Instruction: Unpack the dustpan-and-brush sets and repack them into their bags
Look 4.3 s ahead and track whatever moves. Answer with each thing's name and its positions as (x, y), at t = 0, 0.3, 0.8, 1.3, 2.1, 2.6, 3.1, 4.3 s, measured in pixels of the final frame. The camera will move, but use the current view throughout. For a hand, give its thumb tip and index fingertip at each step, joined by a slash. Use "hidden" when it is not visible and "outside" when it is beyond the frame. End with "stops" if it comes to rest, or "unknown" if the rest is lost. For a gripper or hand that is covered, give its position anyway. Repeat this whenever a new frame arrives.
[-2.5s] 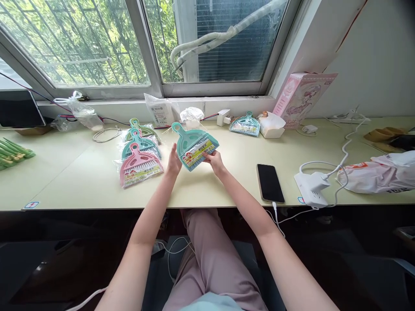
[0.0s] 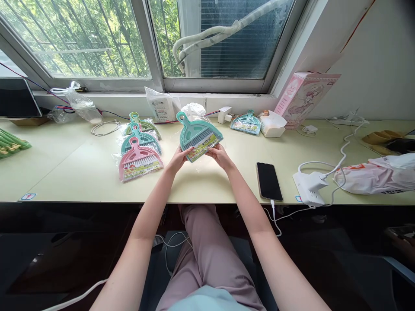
bagged teal dustpan-and-brush set: (199, 138) (200, 138) (199, 141) (189, 139) (200, 143) (208, 138) (201, 136) (135, 154)
left hand: (193, 147)/(192, 143) (195, 148)/(195, 143) (196, 151)/(195, 145) (184, 148)/(183, 142) (195, 154)/(195, 146) (199, 152)/(198, 147) (186, 145)/(177, 137) (121, 166)/(115, 155)
right hand: (207, 147)/(207, 143) (206, 145)/(208, 142) (206, 144)/(206, 145) (217, 146)/(210, 142) (213, 147)/(213, 140) (218, 143)/(220, 142) (212, 147)/(215, 142) (150, 168)/(137, 163)

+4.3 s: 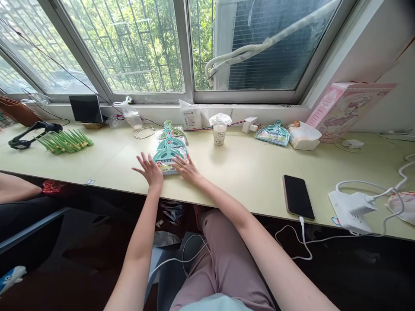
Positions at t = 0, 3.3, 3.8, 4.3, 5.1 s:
right hand: (180, 168)/(170, 163) (210, 163)/(202, 161) (209, 163)/(201, 162) (254, 150)/(255, 141) (265, 142)/(269, 140)

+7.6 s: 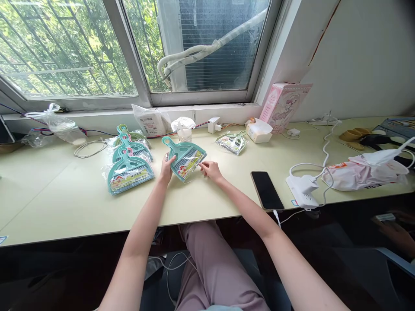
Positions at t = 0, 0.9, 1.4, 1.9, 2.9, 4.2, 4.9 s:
teal dustpan: (185, 159) (197, 166) (203, 153) (184, 156) (188, 168) (190, 172) (199, 169)
teal hand brush: (185, 157) (197, 166) (203, 153) (186, 157) (225, 163) (222, 168) (200, 171)
colorful paper label card: (190, 165) (207, 173) (210, 164) (212, 160) stops
clear plastic bag: (183, 157) (139, 159) (151, 160) stops
left hand: (176, 156)/(175, 153) (138, 162)/(142, 158) (165, 158)/(160, 150) (172, 158)/(174, 153) (175, 157)/(177, 162) (177, 162)/(176, 165) (192, 163)/(193, 158)
right hand: (198, 164)/(199, 168) (206, 164)/(208, 161) (213, 157)/(215, 156) (224, 156)/(228, 146) (223, 155)/(224, 154) (228, 154)/(225, 154) (208, 158)/(209, 158)

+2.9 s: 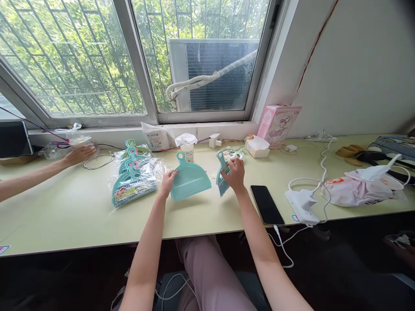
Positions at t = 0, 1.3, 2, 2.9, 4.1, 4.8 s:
teal dustpan: (189, 180) (190, 184) (200, 182) (194, 176) stops
teal hand brush: (224, 175) (221, 181) (200, 183) (194, 176) (195, 177) (195, 180)
left hand: (178, 170)/(179, 175) (180, 174)/(178, 177) (193, 176)/(194, 171) (182, 171)/(183, 167) (185, 172)/(186, 166) (189, 173)/(189, 169)
right hand: (223, 169)/(223, 168) (228, 168)/(225, 167) (208, 171)/(209, 171) (208, 172)/(206, 166) (207, 174)/(207, 178) (207, 177)/(207, 180)

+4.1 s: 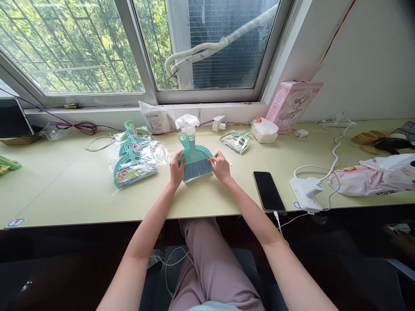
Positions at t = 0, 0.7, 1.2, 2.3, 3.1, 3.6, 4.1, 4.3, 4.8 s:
teal dustpan: (195, 161) (196, 163) (199, 163) (204, 172) (202, 172) (199, 168) (196, 164) stops
teal hand brush: (195, 162) (196, 164) (199, 165) (204, 172) (202, 172) (198, 169) (196, 164) stops
left hand: (185, 156)/(186, 150) (189, 157)/(189, 152) (193, 159)/(192, 153) (197, 162)/(199, 159) (194, 162)/(196, 160) (190, 159)/(191, 159) (186, 157)/(186, 154) stops
right hand: (209, 159)/(208, 162) (208, 161)/(208, 165) (213, 159)/(212, 164) (208, 160)/(207, 159) (208, 160)/(206, 160) (214, 170)/(205, 159) (211, 161)/(209, 160) stops

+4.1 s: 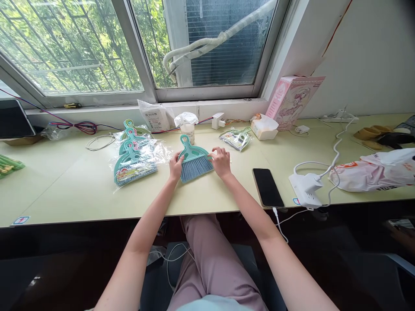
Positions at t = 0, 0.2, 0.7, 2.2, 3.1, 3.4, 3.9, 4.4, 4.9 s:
teal hand brush: (195, 162) (194, 162) (193, 162) (188, 159) (192, 159) (195, 159) (199, 162) (198, 158) (193, 151)
colorful paper label card: (227, 160) (227, 160) (227, 160) (227, 160) (219, 158) (221, 153) (202, 173) (200, 168) (198, 158)
left hand: (184, 155)/(185, 152) (184, 155)/(184, 152) (184, 155)/(184, 151) (177, 153)/(177, 149) (185, 158)/(184, 155) (186, 158)/(185, 154) (190, 157)/(195, 156) (197, 167)/(194, 152) (191, 160)/(183, 146)
right hand: (210, 159)/(208, 158) (209, 158)/(207, 159) (210, 158)/(207, 160) (204, 161)/(205, 167) (222, 162)/(226, 158) (228, 154)/(226, 152) (205, 168)/(204, 165) (206, 160)/(207, 155) (202, 156)/(200, 156)

